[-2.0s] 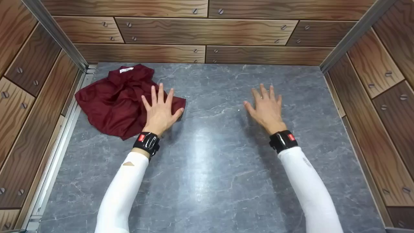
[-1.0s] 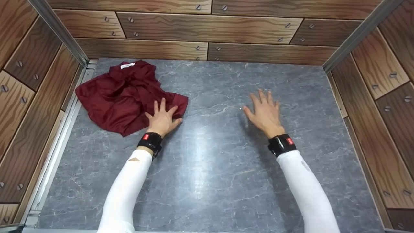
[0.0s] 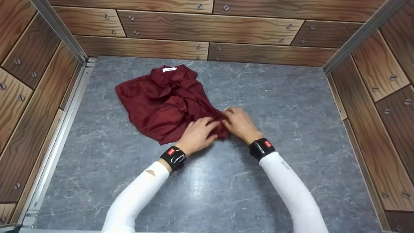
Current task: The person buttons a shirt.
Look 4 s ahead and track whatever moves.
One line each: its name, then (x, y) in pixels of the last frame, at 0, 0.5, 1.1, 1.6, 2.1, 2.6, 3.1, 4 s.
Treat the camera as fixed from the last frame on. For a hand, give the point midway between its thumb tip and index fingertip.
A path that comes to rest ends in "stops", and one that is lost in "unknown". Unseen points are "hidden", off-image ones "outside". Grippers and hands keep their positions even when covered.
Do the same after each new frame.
maroon short-sleeved shirt: (172, 106) (175, 106) (184, 113) (209, 123) (211, 133) (210, 133) (209, 134) (212, 140)
left hand: (223, 132) (193, 115) (198, 125) (220, 140) (197, 110) (172, 107) (183, 110) (193, 112)
right hand: (228, 119) (234, 133) (240, 126) (229, 109) (224, 122) (238, 104) (231, 103) (238, 102)

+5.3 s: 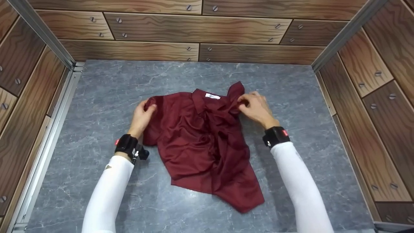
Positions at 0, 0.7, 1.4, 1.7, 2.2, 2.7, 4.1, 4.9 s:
maroon short-sleeved shirt: (207, 142) (212, 137) (211, 135) (211, 134) (210, 130) (211, 125) (211, 118) (210, 118)
left hand: (161, 106) (150, 103) (172, 114) (183, 120) (182, 112) (182, 110) (182, 111) (194, 135)
right hand: (245, 105) (270, 85) (260, 112) (258, 119) (253, 115) (252, 108) unknown

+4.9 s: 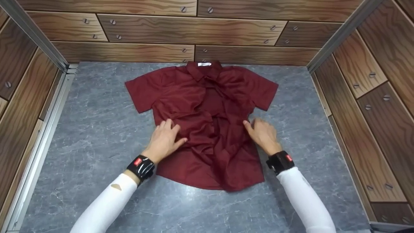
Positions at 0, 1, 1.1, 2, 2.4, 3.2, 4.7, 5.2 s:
left hand: (190, 138) (200, 134) (201, 132) (175, 117) (177, 115) (201, 116) (223, 113) (217, 106)
right hand: (253, 127) (211, 129) (208, 133) (249, 122) (253, 113) (217, 121) (225, 118) (219, 124)

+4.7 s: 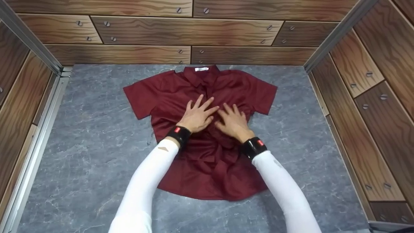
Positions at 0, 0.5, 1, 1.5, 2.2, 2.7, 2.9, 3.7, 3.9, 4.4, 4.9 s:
left hand: (221, 114) (214, 107) (181, 102) (162, 106) (179, 121) (178, 125) (177, 127) (163, 144) (165, 145) (163, 135) (163, 116)
right hand: (223, 119) (217, 126) (251, 103) (254, 104) (255, 131) (256, 126) (245, 124) (262, 140) (262, 139) (263, 127) (263, 110)

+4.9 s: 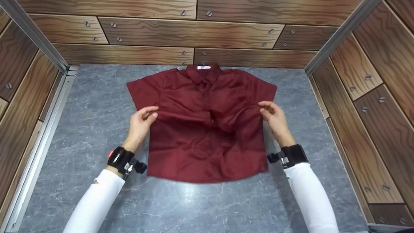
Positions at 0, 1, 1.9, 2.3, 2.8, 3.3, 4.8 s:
left hand: (165, 115) (167, 141) (204, 141) (217, 126) (217, 126) (219, 121) (218, 134)
right hand: (264, 111) (255, 142) (226, 140) (220, 140) (224, 143) (219, 143) unknown

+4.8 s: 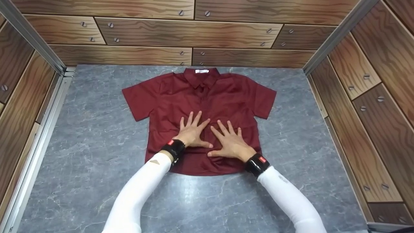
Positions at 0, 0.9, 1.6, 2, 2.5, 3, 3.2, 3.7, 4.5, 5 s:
maroon short-sleeved shirt: (202, 120) (206, 136) (207, 138) (207, 145) stops
left hand: (217, 135) (221, 149) (203, 129) (204, 136) (204, 134) unknown

